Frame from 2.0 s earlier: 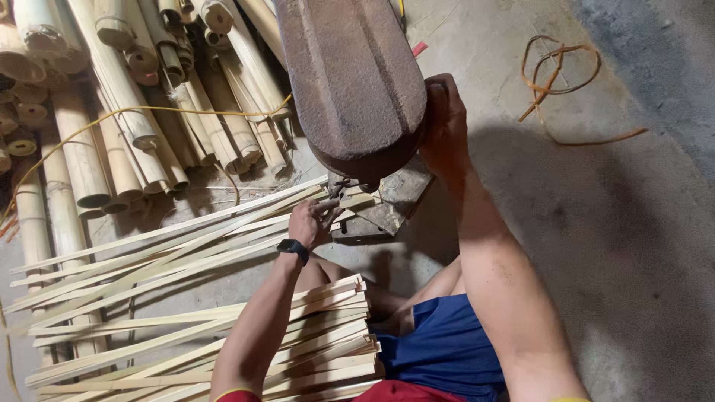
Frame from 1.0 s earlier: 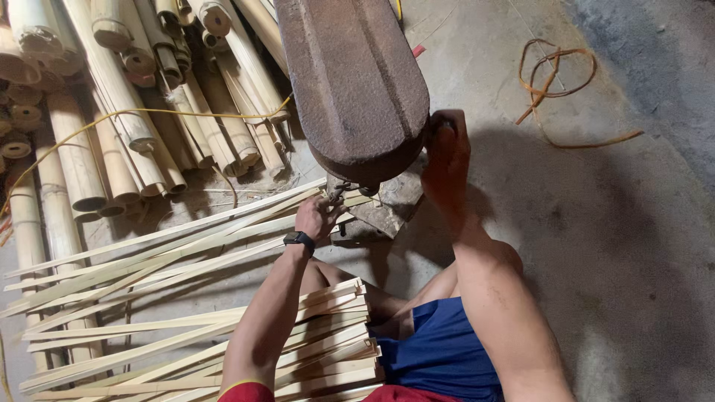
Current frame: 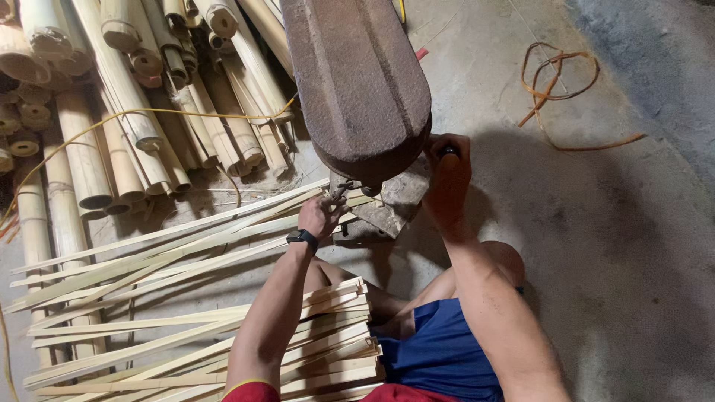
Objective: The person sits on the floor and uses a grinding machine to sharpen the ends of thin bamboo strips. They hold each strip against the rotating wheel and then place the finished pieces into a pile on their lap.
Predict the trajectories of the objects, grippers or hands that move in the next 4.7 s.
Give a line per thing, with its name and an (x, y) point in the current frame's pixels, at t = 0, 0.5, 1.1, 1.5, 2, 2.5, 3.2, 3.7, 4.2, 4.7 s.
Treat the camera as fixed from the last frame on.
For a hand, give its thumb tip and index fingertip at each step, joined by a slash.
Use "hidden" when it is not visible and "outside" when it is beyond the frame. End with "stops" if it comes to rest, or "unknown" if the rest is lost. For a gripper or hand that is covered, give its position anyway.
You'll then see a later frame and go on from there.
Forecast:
black machine lever handle: (449, 151) (446, 144) hidden hidden hidden hidden (444, 119) (445, 138) (447, 156) (442, 135)
thin bamboo strip: hidden hidden hidden (199, 325) (196, 289) (186, 255) stops
left hand: (348, 207)/(341, 202) (348, 208)/(341, 203) (322, 262)/(320, 253) (317, 281)/(325, 265) (313, 234)/(322, 241) (344, 203)/(338, 200) stops
right hand: (452, 152)/(435, 146) (444, 142)/(431, 139) (437, 75)/(414, 92) (436, 79)/(413, 92) (438, 77)/(417, 93) (436, 80)/(415, 95) (446, 117)/(428, 117) (453, 135)/(433, 135) (457, 156)/(435, 151) (451, 124)/(432, 125)

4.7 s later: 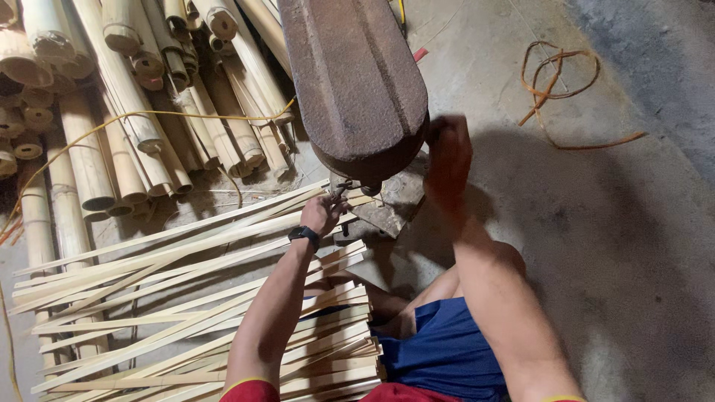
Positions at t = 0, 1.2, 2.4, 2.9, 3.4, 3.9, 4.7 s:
black machine lever handle: (444, 134) hidden (446, 141) (446, 168) (425, 66) (430, 59) (429, 69)
thin bamboo strip: hidden (192, 283) (197, 262) (196, 263) (198, 266) hidden hidden
thin bamboo strip: hidden hidden hidden hidden hidden (212, 284) (198, 265)
left hand: (346, 205)/(340, 202) (341, 214)/(346, 208) (353, 205)/(349, 206) (353, 206)/(351, 204) (347, 208)/(348, 205) (340, 245)/(344, 241) (350, 207)/(345, 201)
right hand: (453, 123)/(434, 124) (443, 72)/(415, 88) (467, 138)/(438, 137) (456, 158)/(441, 167) (446, 43)/(403, 68) (453, 45)/(410, 81) (453, 52)/(408, 84)

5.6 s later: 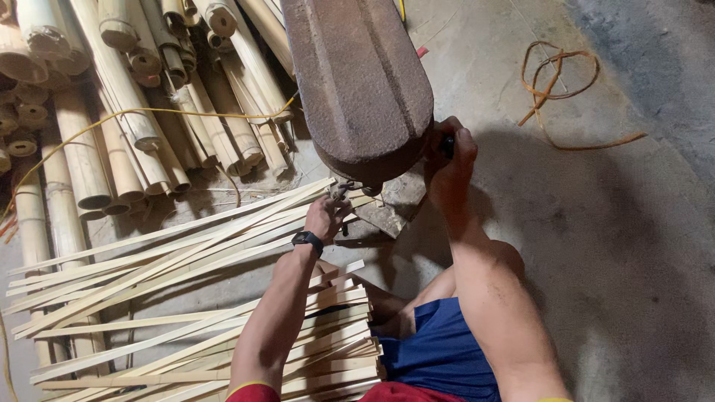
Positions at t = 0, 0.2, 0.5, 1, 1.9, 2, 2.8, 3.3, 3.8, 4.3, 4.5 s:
black machine lever handle: (446, 145) (446, 150) (448, 160) (445, 145) (436, 89) (433, 92) (432, 100) (443, 139) (446, 153) (445, 164) (446, 163)
thin bamboo strip: (198, 318) (198, 318) (198, 318) (198, 318) (193, 316) (199, 298) (193, 268) stops
left hand: (349, 210)/(346, 204) (349, 209)/(346, 203) (349, 209)/(345, 204) (349, 208)/(346, 202) (327, 255)/(330, 250) (327, 236)/(332, 227) (342, 206)/(340, 202) (345, 207)/(341, 203) stops
right hand: (467, 129)/(438, 143) (467, 132)/(440, 148) (463, 140)/(441, 155) (468, 122)/(442, 141) (458, 72)/(427, 84) (453, 70)/(425, 86) (457, 78)/(419, 92) (466, 111)/(434, 138) (466, 125)/(440, 150) (464, 142)/(442, 160) (465, 137)/(443, 157)

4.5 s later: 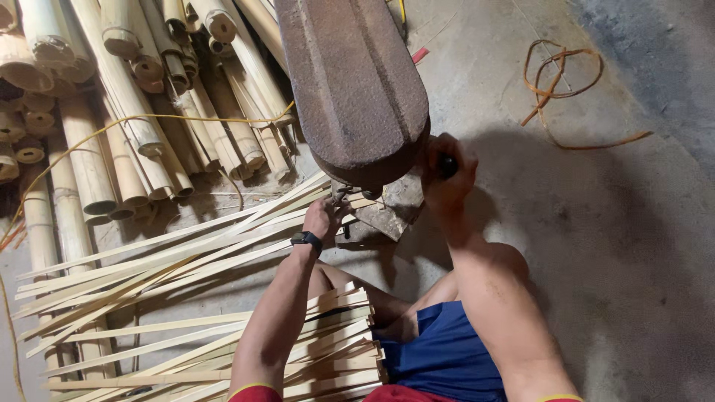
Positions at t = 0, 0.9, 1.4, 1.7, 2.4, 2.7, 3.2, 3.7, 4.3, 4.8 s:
black machine lever handle: (446, 165) (434, 97) (432, 103) (430, 108) (430, 109) (434, 111) (443, 138) (443, 146) (444, 153) (445, 162)
thin greenish bamboo strip: hidden (203, 330) (208, 290) (208, 291) (207, 283) stops
left hand: (350, 208)/(345, 205) (326, 296)/(322, 281) (337, 230)/(335, 229) (342, 217)/(344, 212) (342, 212)/(336, 211) (347, 211)/(333, 212) stops
right hand: (464, 139)/(443, 159) (454, 78)/(413, 90) (454, 81)/(409, 98) (452, 84)/(412, 103) (452, 83)/(409, 106) (456, 84)/(411, 105) (471, 112)/(435, 139) (469, 120)/(437, 147) (468, 128)/(436, 153) (466, 138)/(437, 159)

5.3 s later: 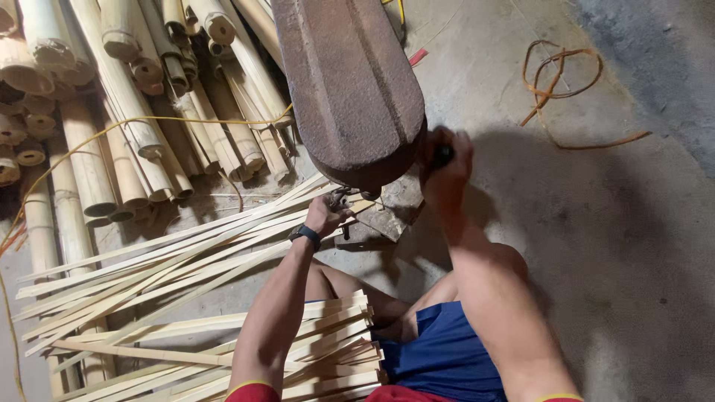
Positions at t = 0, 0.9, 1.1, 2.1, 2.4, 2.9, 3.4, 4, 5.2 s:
black machine lever handle: (441, 156) (425, 69) (425, 68) (422, 70) (423, 69) (426, 75) (428, 79) (442, 145) (444, 166)
thin greenish bamboo strip: (212, 286) (234, 298) (238, 291) hidden hidden hidden hidden hidden hidden
thin bamboo strip: hidden hidden hidden (209, 337) (208, 308) (211, 283) (201, 272) stops
left hand: (348, 211)/(340, 210) (358, 263)/(358, 260) (348, 256)/(358, 259) (319, 272)/(320, 256) (304, 251)/(316, 236) (339, 214)/(337, 212) (342, 208)/(333, 207) stops
right hand: (463, 131)/(434, 153) (437, 52)/(406, 75) (442, 50)/(404, 69) (448, 47)/(400, 67) (451, 49)/(401, 65) (455, 52)/(403, 70) (457, 58)/(403, 76) (470, 121)/(435, 148) (467, 143)/(434, 164)

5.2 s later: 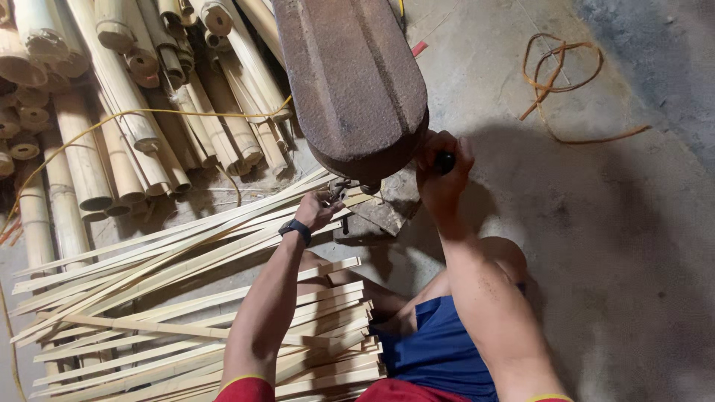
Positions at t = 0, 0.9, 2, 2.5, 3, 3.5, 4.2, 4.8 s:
black machine lever handle: (444, 162) (433, 91) (433, 103) (440, 141) (441, 154) (439, 145) (431, 99) (425, 107)
thin bamboo strip: hidden (198, 301) (194, 268) (193, 268) (193, 268) (195, 268) hidden hidden
thin bamboo strip: hidden hidden (200, 299) (200, 299) (200, 299) (200, 299) (200, 299) (203, 272)
left hand: (343, 205)/(335, 208) (321, 254)/(324, 244) (346, 207)/(344, 201) (348, 207)/(345, 203) (347, 207)/(343, 204) (347, 206)/(344, 204) (319, 221)/(313, 210) (341, 213)/(340, 206)
right hand: (467, 139)/(434, 159) (456, 71)/(405, 77) (461, 78)/(409, 96) (467, 116)/(433, 144) (463, 129)/(432, 153) (463, 117)/(434, 140) (452, 78)/(411, 91) (450, 85)/(417, 109)

